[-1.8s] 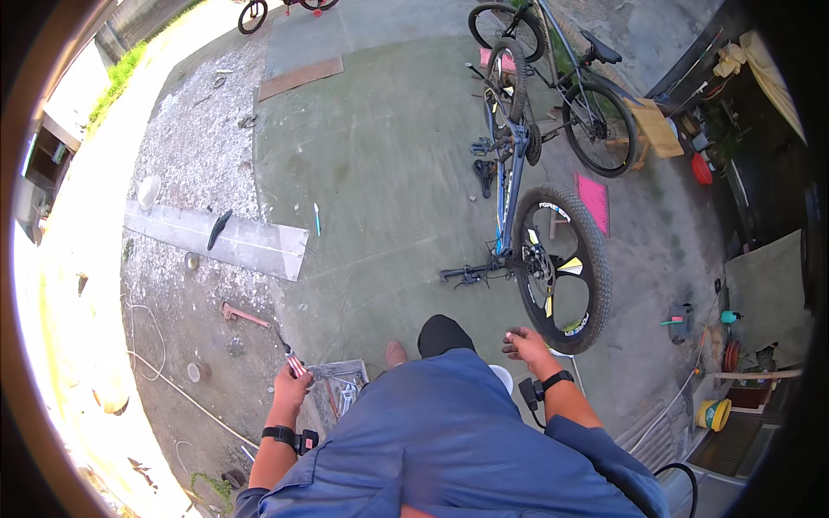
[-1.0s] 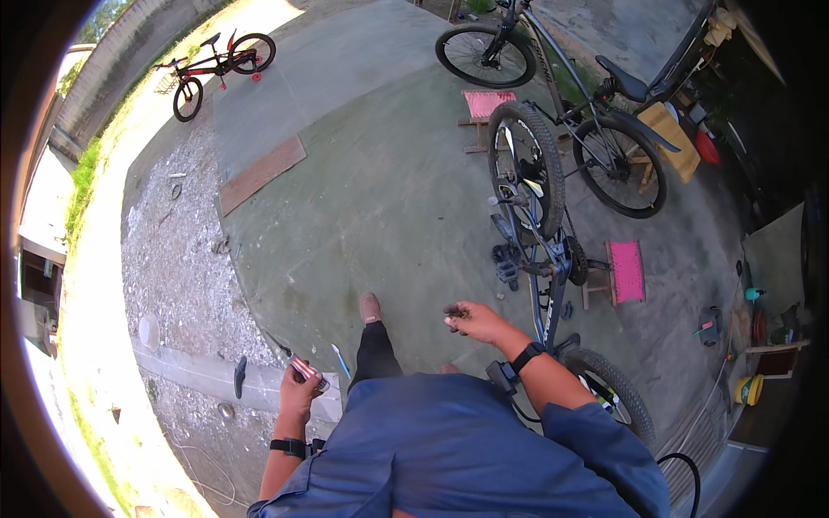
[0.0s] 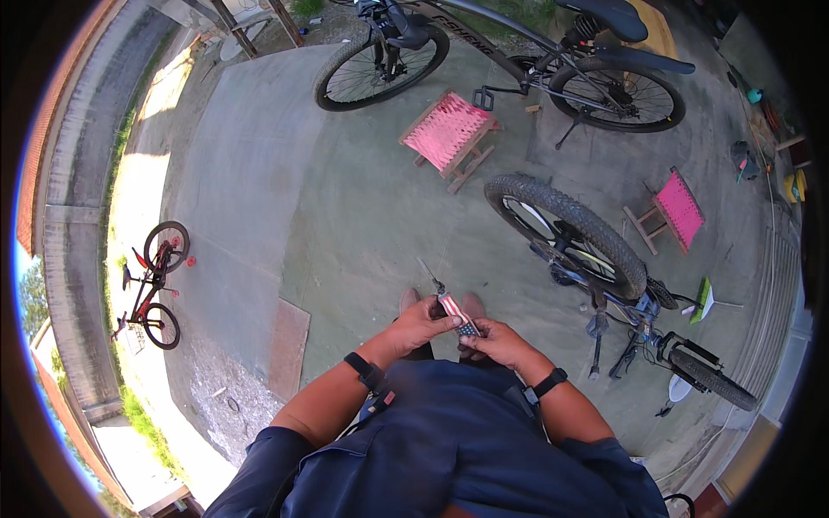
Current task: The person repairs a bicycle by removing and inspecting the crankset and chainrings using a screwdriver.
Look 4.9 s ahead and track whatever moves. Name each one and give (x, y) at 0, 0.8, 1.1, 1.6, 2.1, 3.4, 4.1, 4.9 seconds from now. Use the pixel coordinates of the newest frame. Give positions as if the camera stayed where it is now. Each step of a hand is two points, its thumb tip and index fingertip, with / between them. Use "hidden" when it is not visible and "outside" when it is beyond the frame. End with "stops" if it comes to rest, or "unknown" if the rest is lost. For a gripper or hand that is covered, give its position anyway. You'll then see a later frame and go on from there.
screwdriver with stars-and-stripes handle: (452, 310) (424, 296) (430, 295) (429, 298) (442, 336) (598, 441) (606, 380) (620, 349)
pink woven folding stool: (448, 135) (448, 135) (440, 138) (438, 153) (366, 182) (484, 374) (524, 441) (534, 398)
left hand: (459, 320)/(455, 309) (403, 144)/(391, 135) (403, 139)/(395, 139) (406, 165)/(404, 165) (322, 180)/(318, 179) (444, 413)/(437, 401) (471, 438)/(468, 434) (490, 357)/(486, 353)
right hand: (462, 339)/(460, 333) (416, 307)/(414, 309) (420, 304)/(417, 306) (417, 309)/(415, 308) (427, 348)/(425, 347) (591, 454)/(586, 449) (604, 396)/(599, 393) (613, 365)/(610, 359)

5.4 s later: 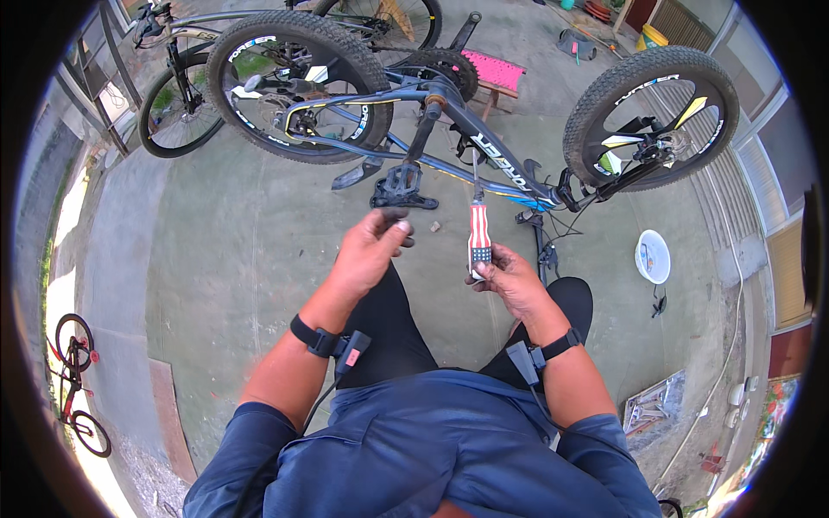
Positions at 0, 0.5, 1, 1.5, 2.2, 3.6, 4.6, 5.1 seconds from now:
screwdriver with stars-and-stripes handle: (479, 228) (450, 221) (421, 178) (443, 193) (456, 199) (455, 198) (477, 244) (452, 282)
left hand: (404, 225)/(406, 214) (461, 237)/(463, 233) (432, 190)/(429, 195) (452, 207)/(449, 208) (456, 215)/(449, 210) (445, 209)/(449, 212) (472, 248)/(466, 255) (451, 282)/(443, 288)
right hand: (476, 264)/(472, 251) (457, 277)/(454, 255) (474, 181)/(472, 179) (455, 172)/(451, 173) (472, 175)/(469, 178) (469, 175)/(464, 181) (648, 280)/(644, 282) (635, 288)/(634, 290)

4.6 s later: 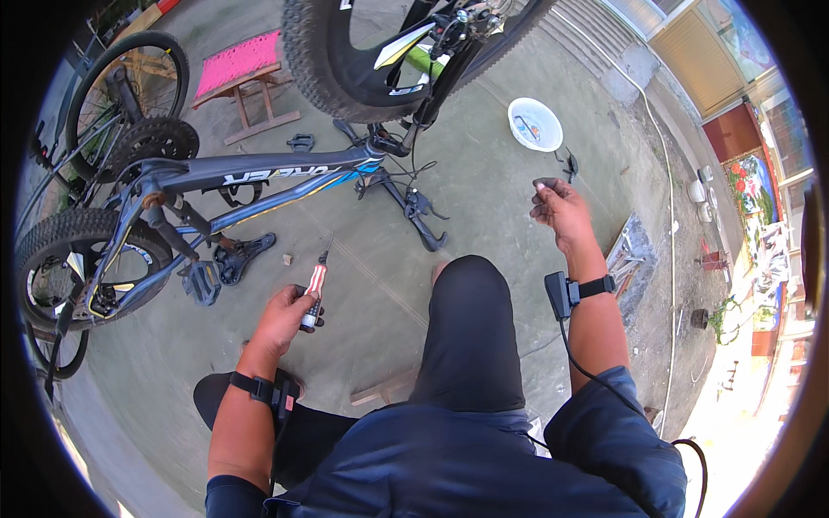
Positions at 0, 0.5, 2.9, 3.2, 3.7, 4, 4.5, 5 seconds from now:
screwdriver with stars-and-stripes handle: (316, 281) (332, 316) (262, 357) (251, 368) (247, 381) (244, 387) (242, 386) (246, 394)
white plastic basin: (534, 124) (534, 124) (313, 322) (312, 308) (294, 299) stops
left hand: (313, 293)/(315, 300) (329, 320)/(328, 329) (267, 370)/(272, 376) (256, 382)/(258, 387) (252, 395)/(254, 396) (248, 398)/(251, 399) (245, 400)/(250, 400) (248, 406)/(253, 406)
right hand: (540, 186)/(535, 187) (530, 173)/(531, 174) (341, 286)/(341, 282) (339, 277)/(344, 275) (321, 278)/(315, 257) (327, 298)/(326, 289) (338, 296)/(338, 290) (322, 303)/(320, 298)

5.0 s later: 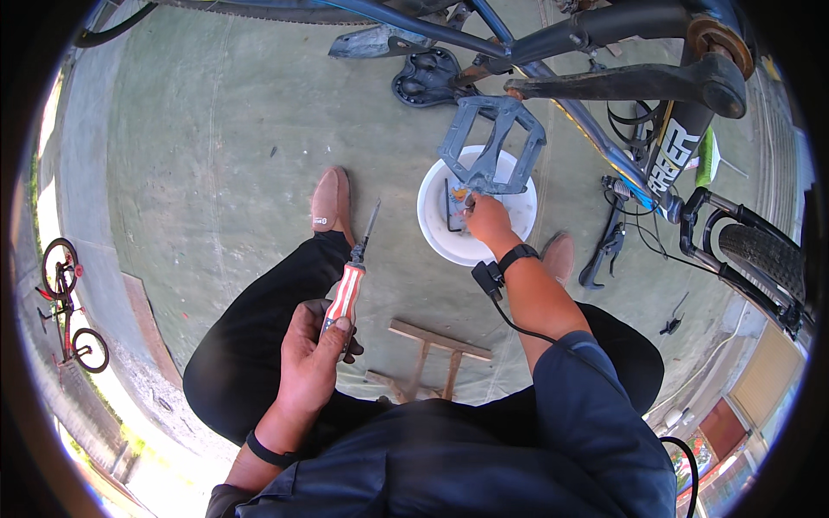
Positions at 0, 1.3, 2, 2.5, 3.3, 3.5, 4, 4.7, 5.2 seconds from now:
screwdriver with stars-and-stripes handle: (346, 293) (348, 296) (468, 324) (612, 329) (574, 329) (572, 324) (568, 315) (563, 338) (563, 325)
left hand: (342, 319)/(340, 314) (345, 324)/(344, 317) (453, 360)/(443, 337) (587, 402)/(590, 316) (551, 379)/(557, 330) (549, 372)/(552, 322) (540, 356)/(547, 317) (524, 358)/(543, 340) (539, 368)/(545, 320)
right hand: (468, 215)/(470, 206) (471, 234)/(475, 227) (614, 267)/(606, 248) (705, 267)/(700, 245) (715, 247)/(711, 230) (715, 248)/(711, 231) (710, 252)/(705, 233) (717, 277)/(705, 247) (710, 267)/(700, 243)

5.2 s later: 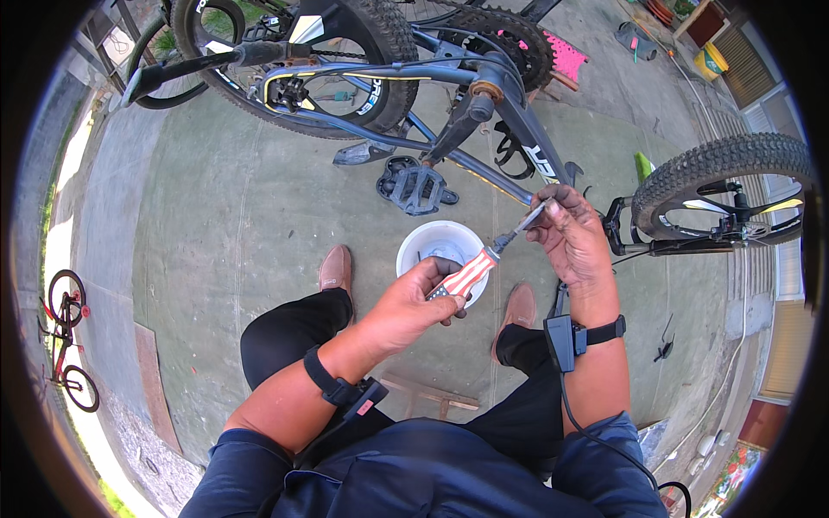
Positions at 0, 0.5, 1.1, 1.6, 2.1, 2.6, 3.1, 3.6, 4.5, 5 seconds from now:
screwdriver with stars-and-stripes handle: (471, 272) (472, 274) (471, 273) (471, 275) (471, 275) (471, 275) (472, 279) (461, 271) (468, 252) (518, 271)
left hand: (461, 301)/(463, 276) (467, 303)/(464, 274) (466, 301)/(466, 276) (465, 298)/(466, 277) (464, 297)/(466, 281) (466, 300)/(466, 283) (468, 304)/(469, 284) (458, 299)/(460, 270) (462, 273)/(467, 251) (512, 296)/(516, 262)
right hand: (553, 201)/(542, 194) (550, 206)/(537, 197) (549, 205)/(533, 196) (549, 205)/(535, 195) (547, 205)/(533, 199) (540, 213)/(522, 203) (537, 228)/(516, 211) (544, 228)/(525, 208) (565, 87)/(549, 74) (569, 105)/(548, 91)

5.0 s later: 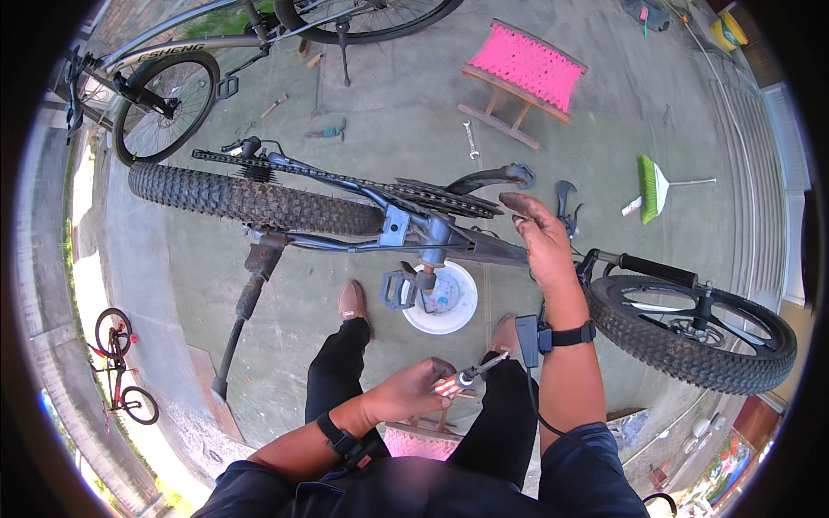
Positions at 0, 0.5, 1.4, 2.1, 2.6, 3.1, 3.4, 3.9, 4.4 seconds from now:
screwdriver with stars-and-stripes handle: (453, 383) (461, 427) (705, 477) (759, 406) (795, 333) hidden hidden (740, 54) (711, 31)
left hand: (446, 401)/(454, 376) (454, 453)/(464, 420) (697, 491)/(707, 471) (755, 421)/(759, 403) (792, 351)/(794, 330) unknown
right hand: (523, 228)/(507, 203) (531, 391)/(529, 375) (609, 504)/(609, 495) (748, 409)/(748, 396) (790, 323)/(785, 311) (801, 203)/(794, 196) unknown

